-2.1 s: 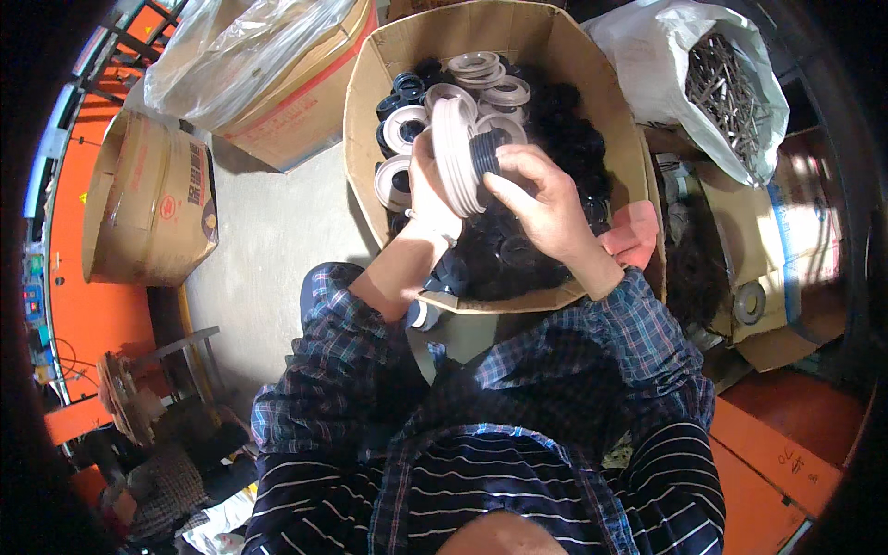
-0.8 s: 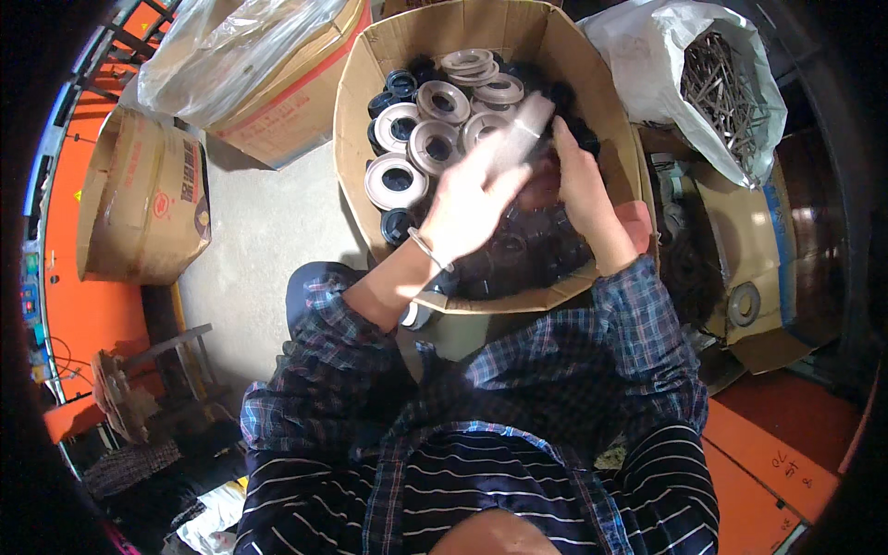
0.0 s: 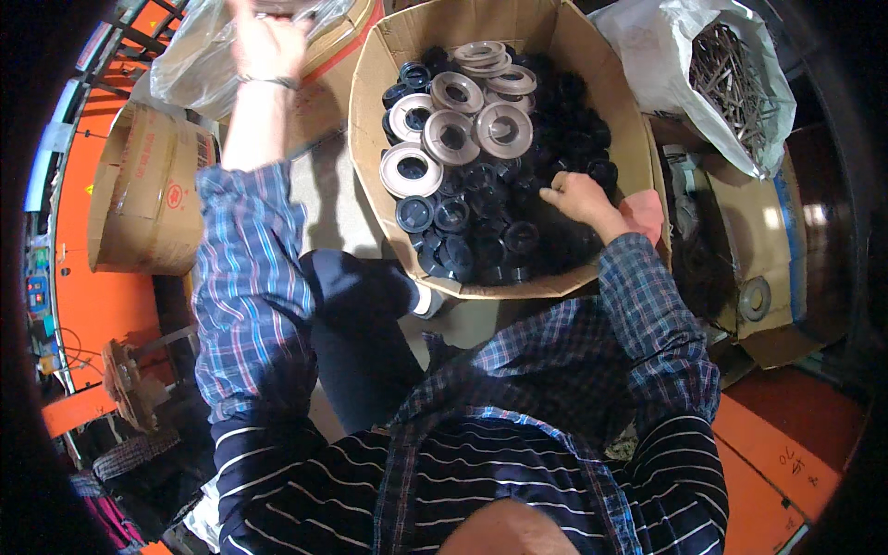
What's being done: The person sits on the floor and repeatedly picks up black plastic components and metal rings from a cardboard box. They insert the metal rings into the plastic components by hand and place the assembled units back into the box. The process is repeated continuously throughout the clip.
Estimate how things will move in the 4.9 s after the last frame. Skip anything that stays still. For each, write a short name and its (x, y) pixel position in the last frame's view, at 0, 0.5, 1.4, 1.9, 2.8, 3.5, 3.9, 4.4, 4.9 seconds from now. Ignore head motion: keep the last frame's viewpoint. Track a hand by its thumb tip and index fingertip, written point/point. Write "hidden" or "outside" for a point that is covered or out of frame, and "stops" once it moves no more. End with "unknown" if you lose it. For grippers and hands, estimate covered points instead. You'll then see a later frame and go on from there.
pale grey ring: (451, 136) (459, 148) (541, 125) (534, 126) outside hidden hidden hidden hidden
black threaded plastic fitting: hidden (524, 175) (554, 135) hidden hidden hidden hidden hidden hidden
pale grey ring: (411, 169) (411, 169) (411, 169) (411, 169) (411, 169) (483, 129) (525, 164) (530, 133) (526, 128)
black threaded plastic fitting: hidden hidden hidden hidden hidden (526, 178) (525, 163) (531, 154) (539, 140)
left hand: outside (454, 165)/(463, 148) (528, 170)/(520, 119) (528, 169)/(515, 122) outside (464, 119)/(467, 114) (516, 167)/(515, 136) (501, 141)/(512, 123) (524, 164)/(515, 135)
right hand: (539, 191)/(553, 188) (524, 188)/(530, 186) (540, 121)/(531, 128) (552, 121)/(537, 132) (520, 209)/(539, 201) (534, 170)/(529, 160) (532, 150)/(530, 128) (517, 177)/(533, 120) (536, 131)/(532, 136)

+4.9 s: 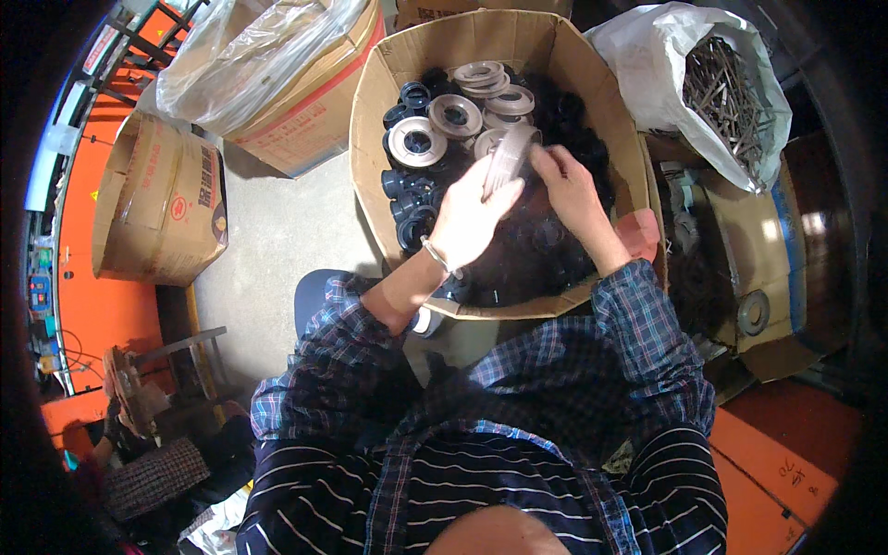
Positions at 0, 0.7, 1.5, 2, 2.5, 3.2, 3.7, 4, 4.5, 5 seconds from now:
pale grey ring: (509, 162) (518, 161) (493, 183) (518, 170) (508, 167) (263, 6) hidden hidden hidden hidden
black threaded plastic fitting: (534, 162) (526, 172) (517, 184) (523, 178) (528, 172) hidden hidden hidden hidden hidden
pale grey ring: (416, 142) (416, 142) (416, 142) (416, 142) (416, 142) (416, 142) (419, 155) (464, 137) (496, 172) (514, 152)
black threaded plastic fitting: hidden hidden hidden hidden hidden hidden (531, 208) (562, 149) (525, 170) (535, 158)
left hand: (519, 187)/(510, 158) (523, 202)/(511, 158) (485, 168)/(499, 170) (521, 203)/(510, 165) (503, 176)/(502, 158) (264, 0)/outside (429, 185)/(431, 163) (467, 138)/(472, 135) (490, 167)/(500, 145) (521, 188)/(510, 145)
right hand: (531, 153)/(528, 159) (550, 145)/(525, 170) (497, 199)/(523, 164) (542, 153)/(519, 155) (507, 183)/(538, 152) (539, 248)/(550, 218) (529, 226)/(533, 192) (544, 150)/(554, 147) (517, 197)/(531, 140) (529, 160)/(535, 160)

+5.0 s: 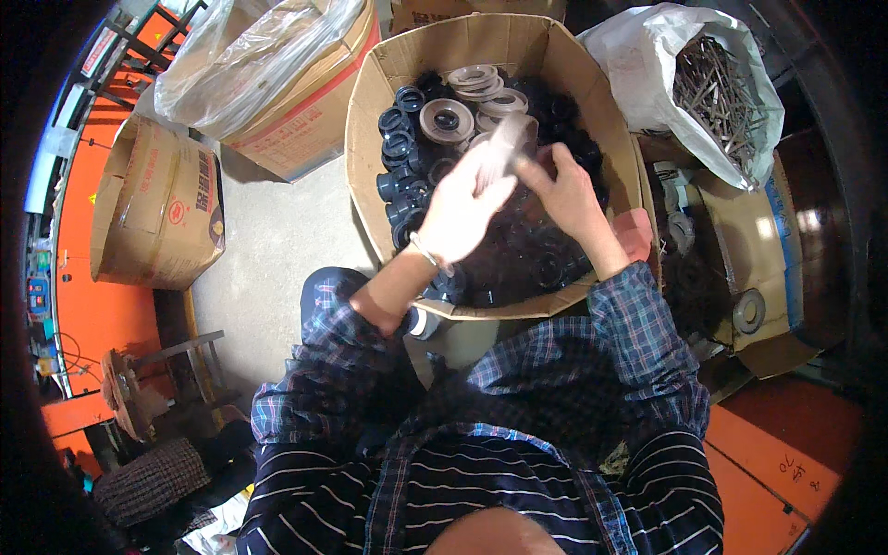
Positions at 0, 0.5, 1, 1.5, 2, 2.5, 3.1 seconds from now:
pale grey ring: (505, 153) (505, 166) (231, 2) hidden hidden hidden hidden
pale grey ring: (495, 153) (495, 153) (495, 153) (483, 164) (442, 155) (498, 179) (528, 159)
black threaded plastic fitting: hidden hidden hidden (496, 204) (520, 163) (528, 177) (552, 172)
left hand: (513, 188)/(502, 147) (503, 196)/(499, 159) (357, 24)/(359, 14) (478, 192)/(484, 184) (439, 142)/(442, 130) (505, 174)/(509, 149) (531, 170)/(531, 140)
right hand: (521, 161)/(528, 161) (567, 139)/(540, 194) (503, 206)/(516, 201) (492, 217)/(500, 211) (509, 174)/(518, 171) (519, 192)/(535, 151) (542, 183)/(562, 147)

